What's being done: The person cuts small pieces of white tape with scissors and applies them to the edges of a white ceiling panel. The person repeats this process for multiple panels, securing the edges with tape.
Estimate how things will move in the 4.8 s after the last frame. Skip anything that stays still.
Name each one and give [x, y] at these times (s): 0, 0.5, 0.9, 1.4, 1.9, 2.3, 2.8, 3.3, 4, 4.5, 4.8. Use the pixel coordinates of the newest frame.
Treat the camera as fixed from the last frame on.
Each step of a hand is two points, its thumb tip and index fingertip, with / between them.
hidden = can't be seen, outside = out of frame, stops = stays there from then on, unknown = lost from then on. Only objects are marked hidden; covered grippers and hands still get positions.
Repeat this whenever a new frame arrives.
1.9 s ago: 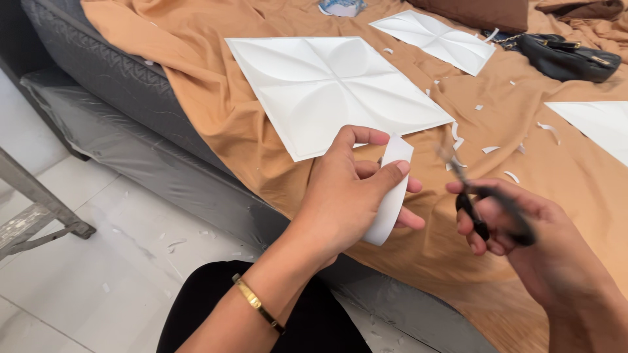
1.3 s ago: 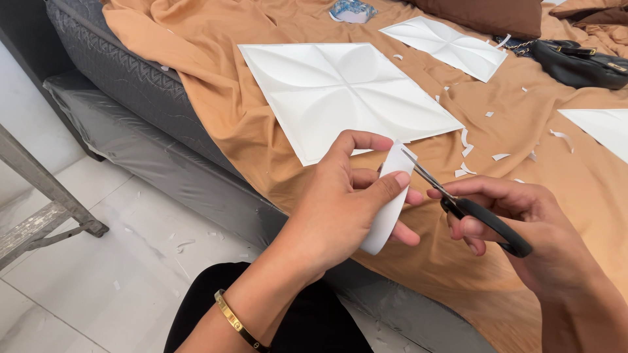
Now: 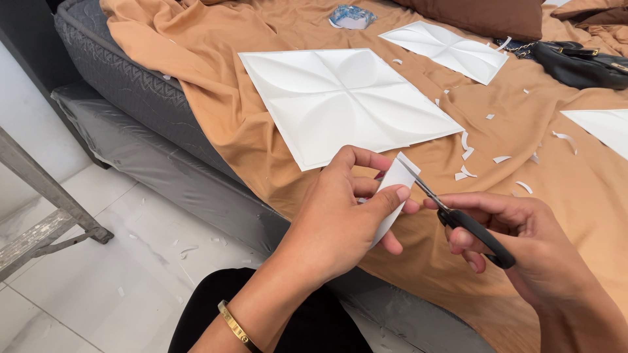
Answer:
black-handled scissors: [452, 215] [438, 218] [466, 216] [545, 219] [500, 228] [499, 228] [555, 216] [556, 225] [558, 237] stops
roll of white tape: [387, 202] [378, 202] [391, 207] [455, 166] [470, 178] stops
small piece of white tape: hidden hidden [440, 164] [533, 169] [478, 184] [476, 177] [438, 174] [442, 177] [394, 190] [387, 192] [387, 191]
left hand: [402, 185]/[387, 172] [393, 189]/[380, 170] [408, 197]/[390, 175] [488, 189]/[492, 179] [470, 181]/[466, 172] [465, 170]/[466, 162] [430, 177]/[424, 181] [430, 184]/[429, 186] [410, 235]/[389, 191] [403, 241]/[381, 189] [403, 239]/[381, 186]
right hand: [470, 231]/[445, 200] [454, 236]/[437, 207] [457, 235]/[449, 201] [529, 231]/[532, 212] [483, 252]/[496, 218] [481, 245]/[487, 219] [538, 230]/[580, 222] [475, 181]/[471, 173] [405, 200]/[410, 194] [396, 203]/[402, 202] [396, 201]/[403, 199]

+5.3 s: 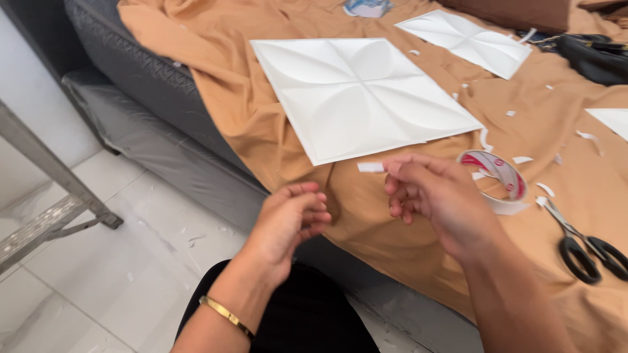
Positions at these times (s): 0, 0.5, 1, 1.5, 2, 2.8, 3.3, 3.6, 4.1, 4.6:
large white square embossed panel: [361, 82] [343, 72] [341, 72] [342, 74] [344, 74] [346, 74] [347, 73] [350, 75] stops
small piece of white tape: [370, 168] [360, 143] [392, 136] [350, 156] [350, 156] [349, 155] [349, 155] [352, 159] [356, 160] hidden
left hand: [319, 199]/[319, 187] [317, 160]/[331, 171] [322, 162]/[336, 171] [324, 164]/[338, 173] [328, 163]/[339, 172] [339, 154]/[341, 168] [342, 156]/[342, 169] [345, 157]/[346, 171] stops
right hand: [401, 167]/[384, 170] [380, 137]/[368, 144] [423, 125]/[403, 135] [374, 141]/[359, 156] [374, 144]/[360, 159] [372, 149]/[356, 160] [374, 156]/[355, 157] [373, 169]/[363, 159] [370, 183]/[367, 160] [369, 197]/[391, 156]

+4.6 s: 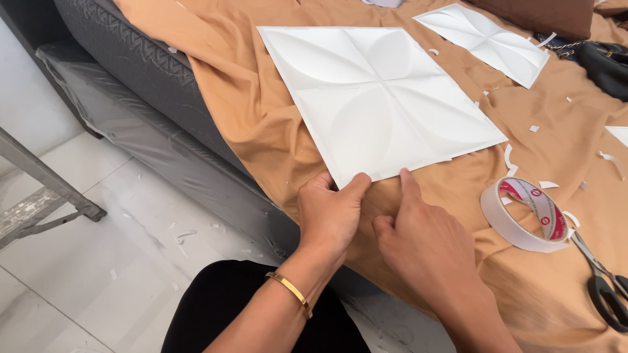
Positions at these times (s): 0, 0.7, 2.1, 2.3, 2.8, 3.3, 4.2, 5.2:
black-handled scissors: [601, 275] [601, 275] [601, 275] [601, 275] outside [498, 160] [498, 196] [472, 227]
roll of white tape: [526, 214] [526, 214] [403, 182] [427, 196] [453, 198] [414, 193] [384, 181] [394, 185]
left hand: [364, 177]/[363, 187] [357, 167]/[363, 181] [454, 207]/[434, 190] [469, 224]/[461, 206] [487, 220]/[486, 219] [434, 220]/[415, 186] [402, 192]/[388, 174] [416, 198]/[401, 176]
right hand: [386, 219]/[411, 173] [372, 227]/[391, 161] [591, 245]/outside [569, 278]/outside [598, 270]/[605, 243] [455, 183]/[465, 139] [464, 198]/[465, 170] [446, 226]/[438, 215]

